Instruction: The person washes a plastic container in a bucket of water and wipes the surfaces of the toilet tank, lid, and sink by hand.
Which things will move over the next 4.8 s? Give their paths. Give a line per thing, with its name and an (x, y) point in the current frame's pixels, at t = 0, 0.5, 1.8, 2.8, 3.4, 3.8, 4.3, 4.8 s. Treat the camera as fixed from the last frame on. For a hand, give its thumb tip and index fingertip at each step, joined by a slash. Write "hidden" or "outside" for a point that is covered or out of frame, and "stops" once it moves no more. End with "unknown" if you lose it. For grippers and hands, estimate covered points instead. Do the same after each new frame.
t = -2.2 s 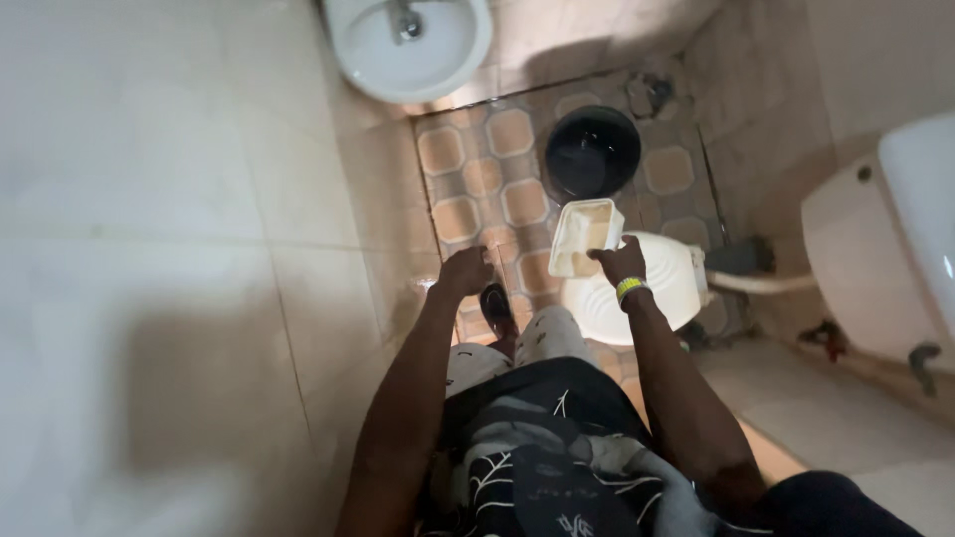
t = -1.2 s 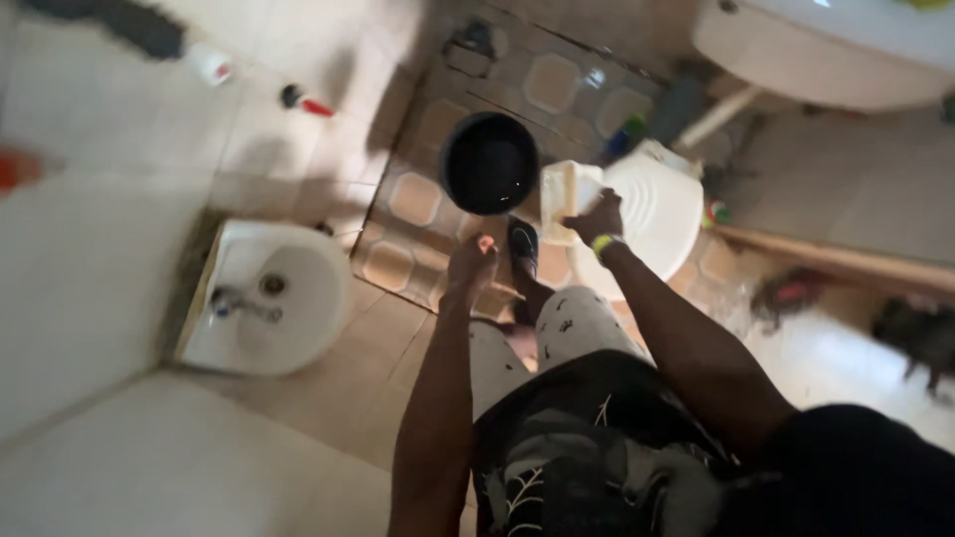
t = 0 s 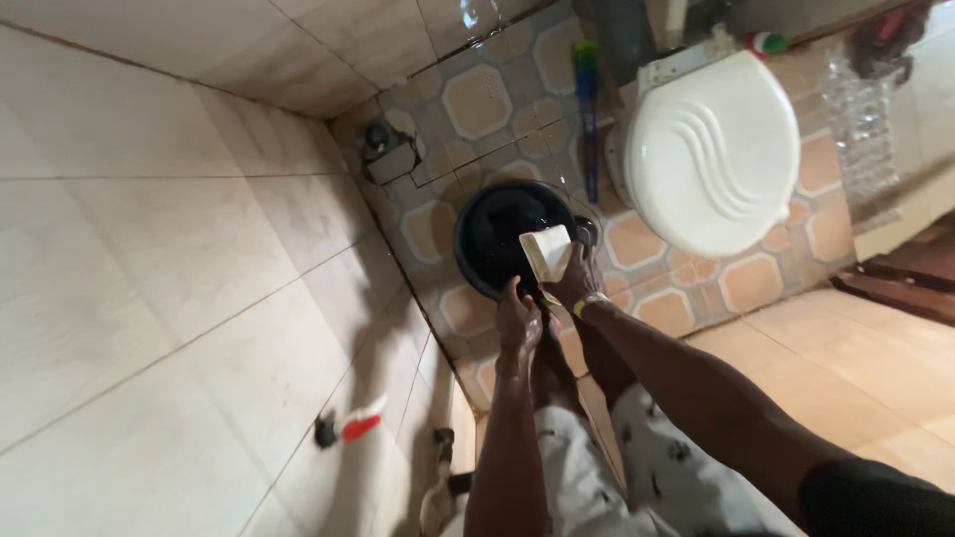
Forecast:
white rectangular plastic container: (546, 252) (501, 205) (549, 266) outside hidden hidden outside outside
left hand: (527, 293)/(515, 274) (493, 241)/(482, 226) (520, 260)/(525, 226) outside unknown
right hand: (542, 283)/(576, 235) (504, 228)/(515, 192) (587, 272)/(580, 259) outside unknown

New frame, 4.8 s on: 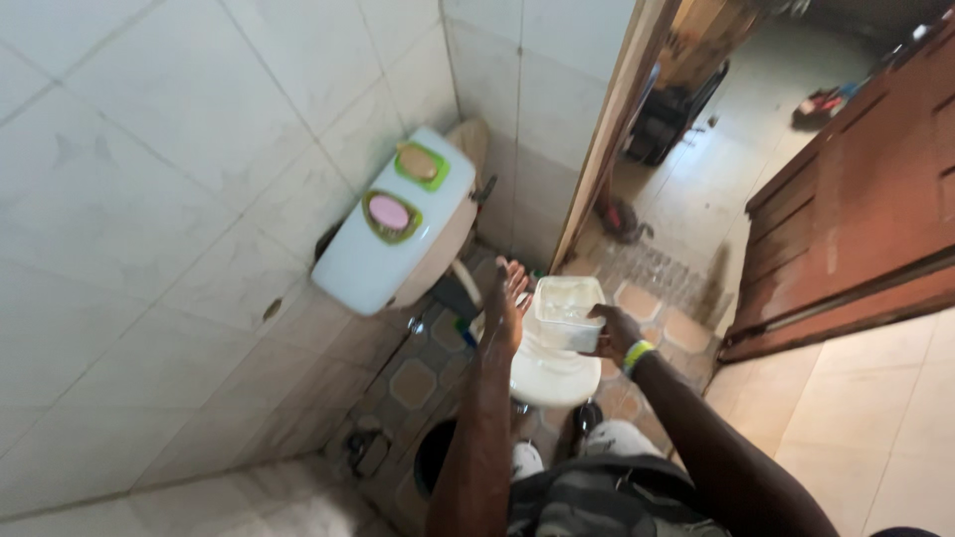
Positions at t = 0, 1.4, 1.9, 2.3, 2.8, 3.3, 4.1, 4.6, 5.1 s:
white rectangular plastic container: (569, 312) (640, 334) (623, 314) (624, 190) (621, 295) (607, 283) (575, 305) (532, 409) (484, 501)
left hand: (499, 269)/(513, 265) (558, 308)/(562, 310) (570, 303)/(572, 300) (563, 256)/(563, 252) (558, 277)/(560, 276) (554, 276)/(554, 274) (529, 302)/(526, 297) (512, 423)/(513, 417) (478, 516)/(477, 502)
right hand: (592, 311)/(591, 315) (659, 340)/(656, 344) (641, 294)/(639, 298) (641, 186)/(647, 202) (635, 288)/(637, 296) (623, 265)/(626, 270) (597, 303)/(590, 298) (555, 400)/(546, 381) (502, 509)/(495, 481)

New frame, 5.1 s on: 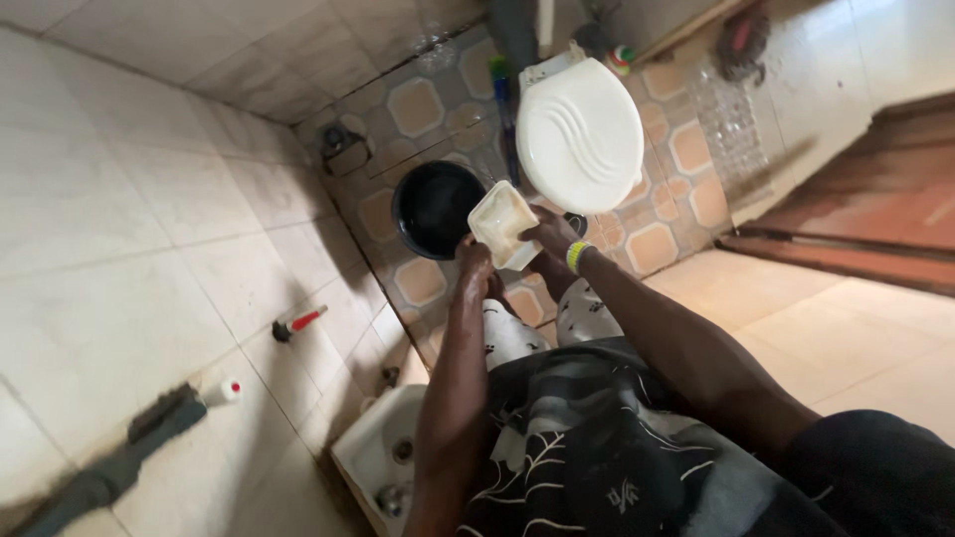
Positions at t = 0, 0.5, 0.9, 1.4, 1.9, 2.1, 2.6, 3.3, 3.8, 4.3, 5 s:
white rectangular plastic container: (504, 224) (497, 224) (489, 214) (458, 203) (467, 207) (472, 212) (467, 229) (473, 217) (511, 163) (635, 73) (701, 16)
left hand: (490, 236)/(492, 224) (491, 237)/(492, 229) (485, 228)/(486, 221) (467, 224)/(461, 218) (472, 228)/(466, 225) (472, 228)/(465, 225) (461, 234)/(453, 226) (440, 214)/(441, 205) (445, 161)/(453, 153) outside outside
right hand: (522, 237)/(521, 212) (512, 236)/(523, 207) (491, 227)/(506, 200) (463, 221)/(468, 196) (480, 226)/(473, 205) (481, 222)/(478, 204) (479, 216)/(470, 213) (499, 209)/(488, 201) (556, 166)/(553, 150) (685, 100)/(673, 88) (759, 37)/(741, 25)

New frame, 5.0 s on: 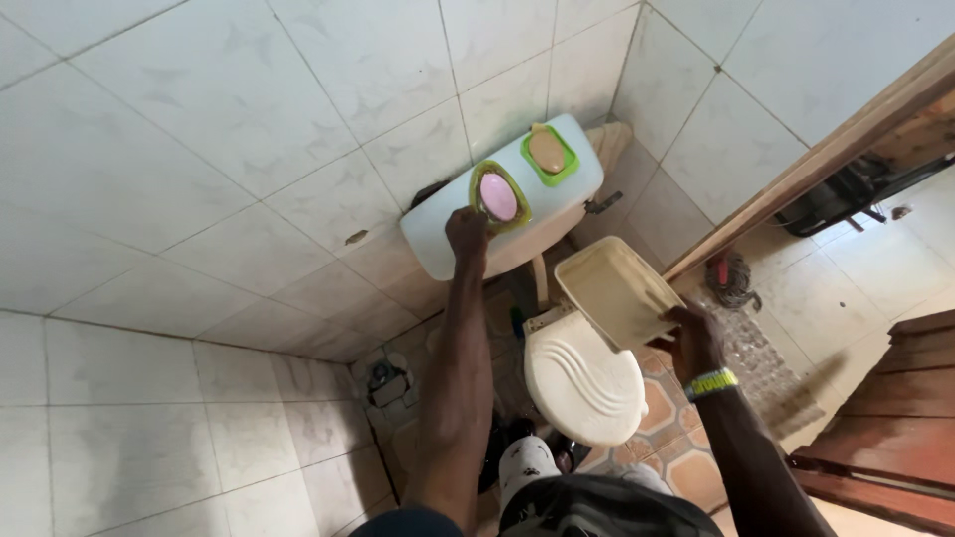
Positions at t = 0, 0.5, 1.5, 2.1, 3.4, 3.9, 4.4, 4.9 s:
white rectangular plastic container: (618, 294) (643, 293) (658, 422) (653, 317) (655, 268) (684, 303) (737, 347) (752, 378)
olive-green dish with pink soap: (498, 197) (541, 284) (585, 385) (587, 369) stops
bright green dish with tan soap: (548, 152) (548, 152) (548, 152) (548, 152) (551, 176) (574, 200) (625, 316) (641, 378)
left hand: (482, 213)/(477, 206) (523, 306)/(513, 291) (574, 388)/(569, 378) (561, 231)/(556, 229) (547, 204)/(534, 199) (574, 227)/(561, 221) (621, 339)/(615, 325) (641, 391)/(634, 385)
right hand: (667, 310)/(654, 298) (696, 325)/(681, 311) (686, 449)/(683, 428) (692, 344)/(684, 327) (688, 297)/(677, 284) (719, 333)/(708, 323) (773, 383)/(764, 364) (787, 415)/(781, 397)

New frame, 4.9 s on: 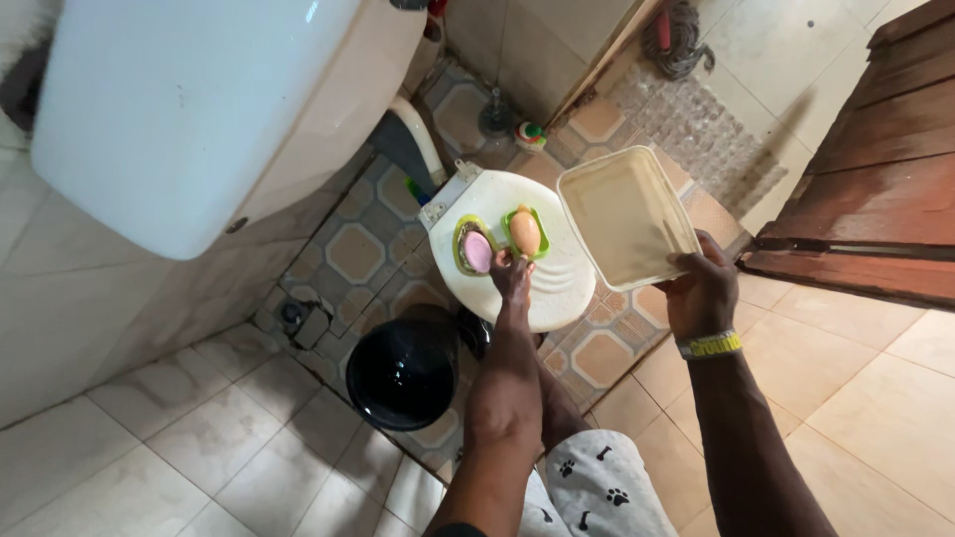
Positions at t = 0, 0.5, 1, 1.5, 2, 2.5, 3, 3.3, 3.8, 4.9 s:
white rectangular plastic container: (628, 218) (606, 225) (425, 122) (207, 110) (359, 75) (259, 135) (323, 72) (397, 28) (341, 135) (349, 213)
bright green dish with tan soap: (524, 233) (504, 229) stops
left hand: (524, 252)/(517, 245) (514, 241)/(504, 229) (295, 80)/(239, 18) (101, 174)/(21, 189) (278, 94)/(194, 43) (148, 165)/(76, 172) outside (368, 22)/outside (290, 185)/(191, 140) (293, 216)/(283, 215)
right hand: (679, 260)/(669, 233) (663, 257)/(650, 226) (517, 122)/(507, 98) (288, 64)/(298, 73) (450, 58)/(447, 54) (326, 105)/(339, 108) (399, 52)/(402, 57) (466, 19)/(476, 21) (408, 109)/(411, 115) (404, 213)/(413, 204)

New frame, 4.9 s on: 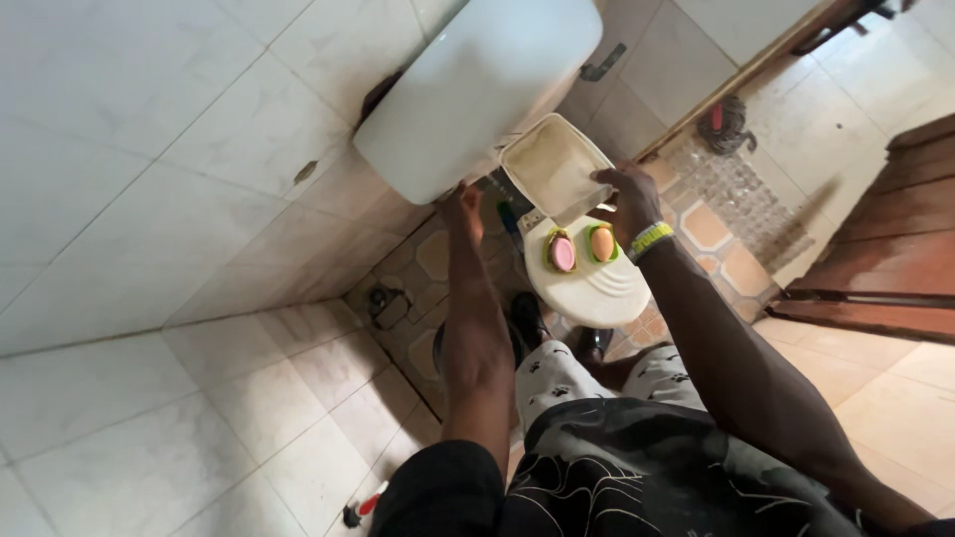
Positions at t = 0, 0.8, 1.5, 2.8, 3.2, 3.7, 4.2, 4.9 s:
white rectangular plastic container: (558, 169) (659, 186) (646, 89) (626, 86) (679, 131) (715, 35) outside outside
left hand: (460, 182)/(444, 182) (516, 207)/(513, 198) (553, 230)/(549, 221) (615, 227)/(605, 216) (612, 224)/(605, 212) (588, 116)/(568, 103) outside outside
right hand: (603, 173)/(604, 171) (700, 186)/(700, 174) (686, 105)/(666, 105) (650, 79)/(642, 81) (729, 123)/(701, 130) (764, 0)/(751, 9) outside outside

